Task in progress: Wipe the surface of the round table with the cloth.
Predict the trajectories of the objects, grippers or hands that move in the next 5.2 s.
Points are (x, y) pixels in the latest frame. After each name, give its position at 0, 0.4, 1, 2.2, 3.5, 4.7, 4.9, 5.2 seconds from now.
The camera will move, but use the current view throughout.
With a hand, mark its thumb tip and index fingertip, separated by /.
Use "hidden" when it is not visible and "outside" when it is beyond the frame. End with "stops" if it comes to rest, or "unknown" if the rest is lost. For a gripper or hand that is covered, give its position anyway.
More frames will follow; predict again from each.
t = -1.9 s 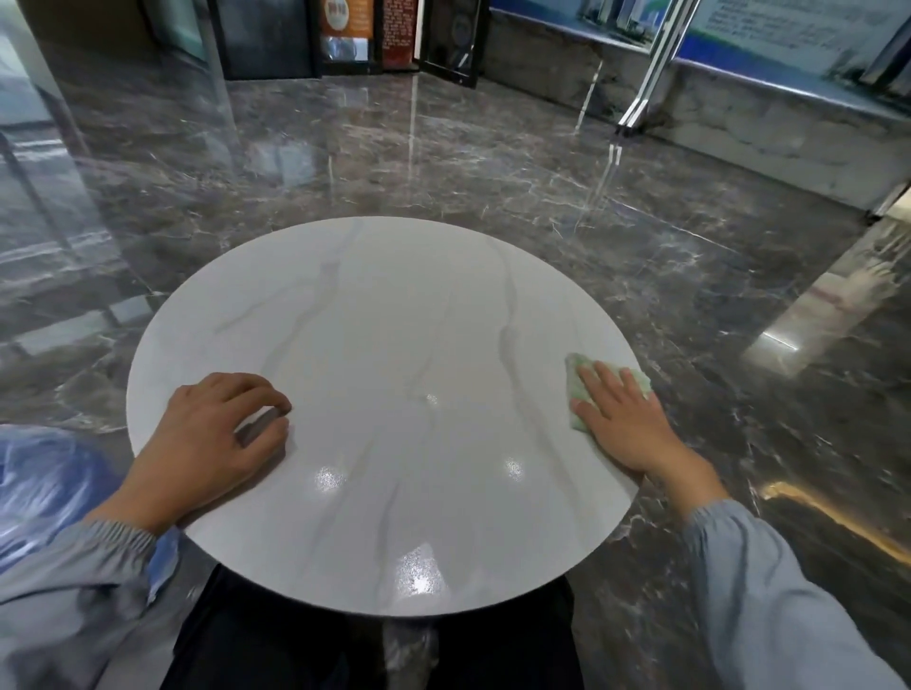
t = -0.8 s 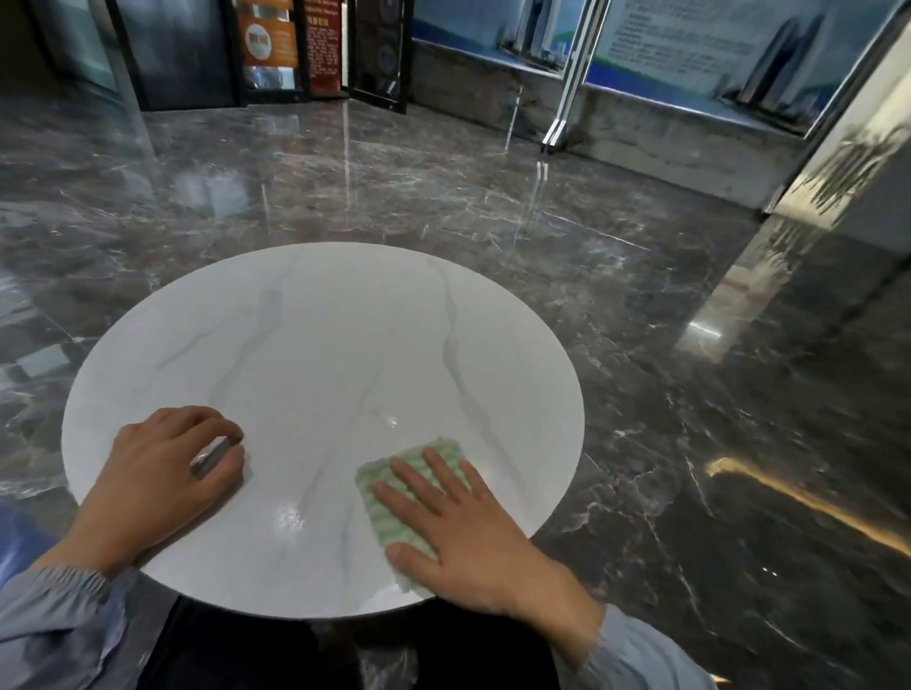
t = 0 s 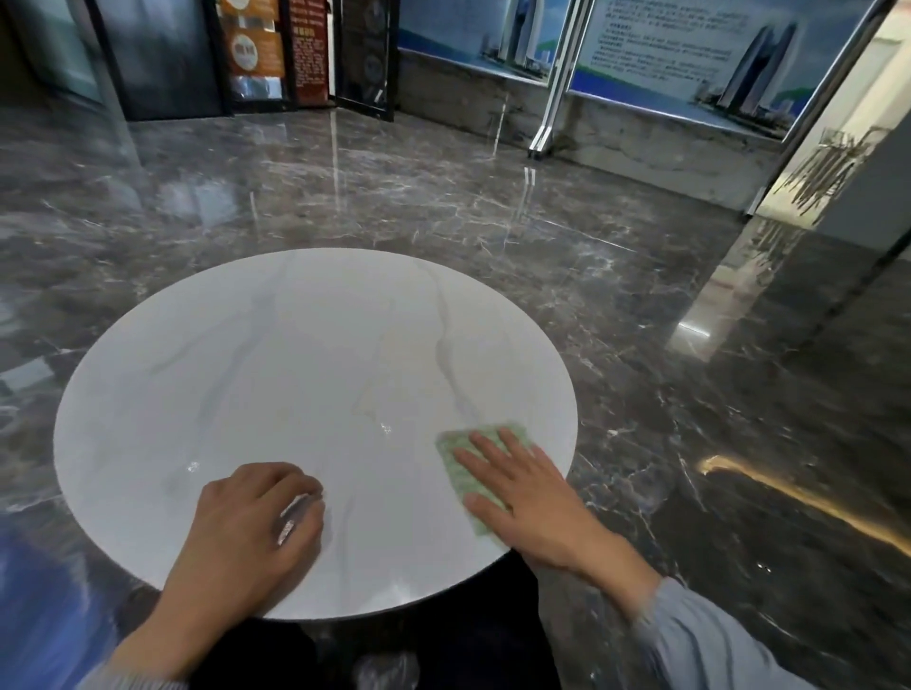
green striped cloth: (488, 475) (482, 457) (279, 516) (272, 574) (241, 508) (145, 391) (258, 450) (224, 389)
left hand: (308, 507)/(315, 504) (304, 497)/(308, 491) (239, 481)/(242, 462) (310, 584)/(322, 511) (279, 513)/(298, 453) (193, 383)/(186, 350) (294, 458)/(306, 406) (253, 389)/(259, 352)
right hand: (474, 491)/(460, 445) (459, 479)/(448, 431) (282, 541)/(281, 470) (359, 509)/(358, 488) stops

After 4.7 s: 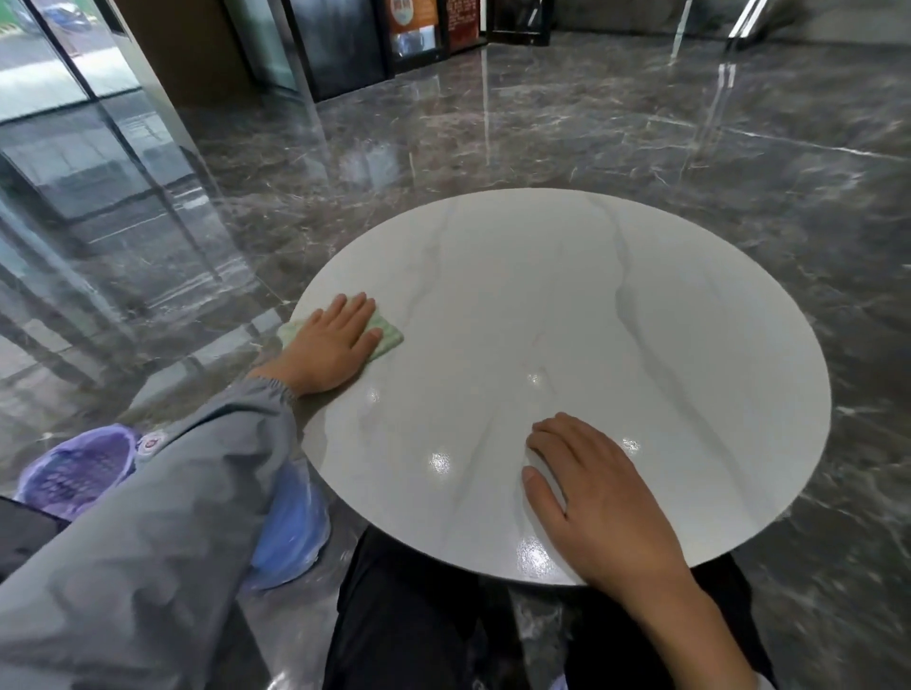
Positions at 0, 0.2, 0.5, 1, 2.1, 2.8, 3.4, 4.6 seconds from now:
green striped cloth: (340, 336) (434, 397) (401, 337) (475, 403) (427, 371) (334, 370) (323, 364) (455, 497)
left hand: (376, 330)/(369, 299) (468, 409)/(476, 357) (427, 337)/(430, 300) (502, 417)/(526, 369) (462, 378)/(465, 332) (376, 363)/(357, 331) (351, 359)/(335, 327) (501, 516)/(497, 441)

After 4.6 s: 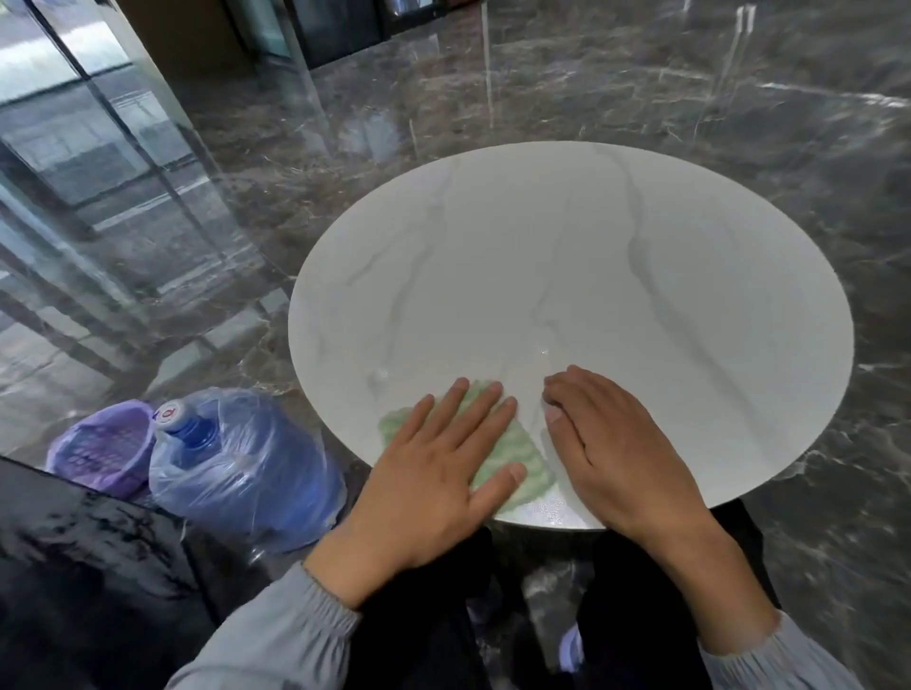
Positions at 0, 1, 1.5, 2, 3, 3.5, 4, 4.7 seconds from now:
green striped cloth: (467, 450) (439, 413) (455, 422) (506, 439) (583, 428) (729, 422) (782, 419) (743, 383)
left hand: (514, 466)/(508, 395) (495, 448)/(476, 362) (477, 437)/(466, 373) (412, 371)/(408, 361) (412, 379)/(413, 364) (422, 383)/(416, 368) (426, 383)/(420, 372) (468, 391)/(468, 385)
right hand: (558, 409)/(546, 405) (562, 409)/(551, 412) (561, 407)/(547, 398) (440, 456)/(445, 386) (521, 433)/(504, 378) (674, 398)/(665, 347) (733, 408)/(713, 359) (680, 374)/(672, 324)

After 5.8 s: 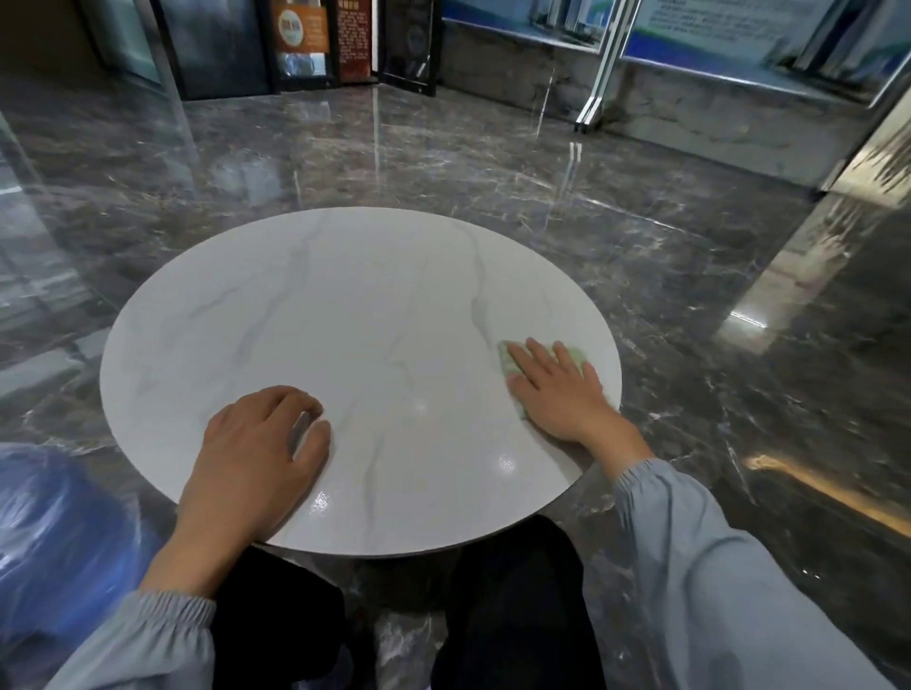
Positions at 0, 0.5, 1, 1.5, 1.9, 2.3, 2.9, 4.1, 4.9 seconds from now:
green striped cloth: (548, 377) (491, 386) (470, 376) (584, 358) (450, 465) (579, 391) (585, 364) (343, 386) (215, 372)
left hand: (314, 427)/(315, 423) (313, 428)/(314, 424) (313, 426)/(315, 426) (305, 423)/(310, 427) (305, 429)/(308, 424) (308, 430)/(310, 424) (310, 427)/(314, 421) (149, 367)/(187, 363) (61, 388)/(89, 350)
right hand: (518, 374)/(515, 342) (465, 393)/(454, 355) (426, 385)/(415, 349) (552, 350)/(551, 322) (405, 494)/(379, 441) (555, 392)/(546, 357) (562, 355)/(557, 334) (310, 400)/(284, 368) (159, 397)/(131, 370)

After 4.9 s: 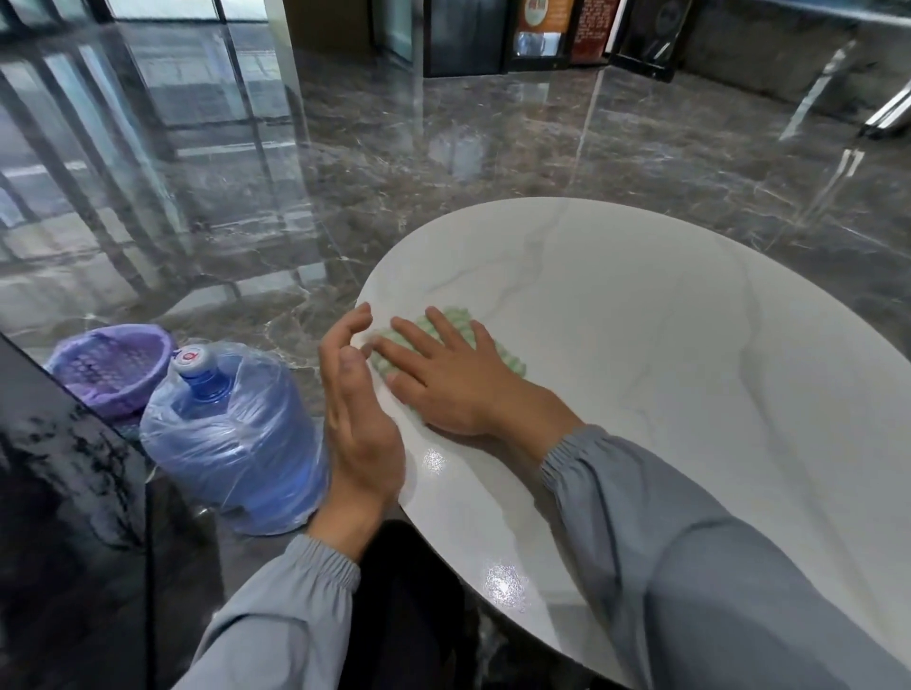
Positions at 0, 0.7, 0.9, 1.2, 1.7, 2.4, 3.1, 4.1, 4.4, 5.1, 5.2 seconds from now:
green striped cloth: (444, 359) (429, 345) (441, 388) (489, 462) (445, 403) (646, 396) outside (740, 349) (503, 332) (802, 345) (721, 320)
left hand: (337, 352)/(360, 315) (315, 369)/(336, 332) (308, 367)/(327, 333) (305, 375)/(321, 337) (312, 371)/(327, 341) (467, 381)/(461, 375) (466, 400)/(457, 393) stops
right hand: (394, 371)/(374, 334) (377, 356)/(359, 322) (393, 412)/(364, 370) (443, 501)/(399, 451) (399, 432)/(364, 388) (591, 389)/(582, 346) (863, 400)/(876, 383) (694, 336)/(694, 307) (458, 334)/(447, 303) (752, 326)/(761, 306) (680, 307)/(683, 283)

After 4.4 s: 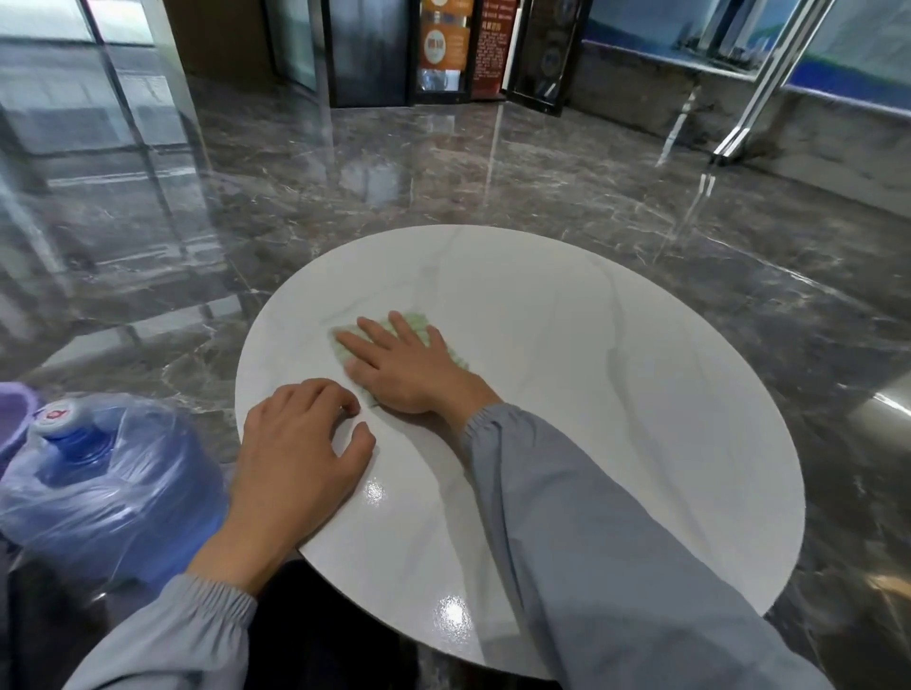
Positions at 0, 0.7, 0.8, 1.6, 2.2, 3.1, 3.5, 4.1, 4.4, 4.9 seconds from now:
green striped cloth: (397, 356) (655, 343) (591, 328) (691, 362) (653, 314) (588, 301) (406, 297) (423, 275) (372, 270) (339, 279)
left hand: (360, 429)/(352, 420) (361, 433)/(351, 421) (362, 430)/(354, 419) (357, 428)/(352, 420) (357, 428)/(351, 418) (352, 426)/(352, 416) (356, 428)/(351, 417) (347, 362)/(346, 359) (353, 365)/(352, 351) (352, 360)/(350, 348)
right hand: (351, 362)/(341, 333) (615, 330)/(623, 313) (556, 319)/(558, 298) (652, 352)/(658, 333) (619, 310)/(622, 292) (556, 300)/(561, 282) (371, 307)/(365, 280) (391, 278)/(385, 257) (350, 273)/(335, 256) (314, 283)/(297, 264)

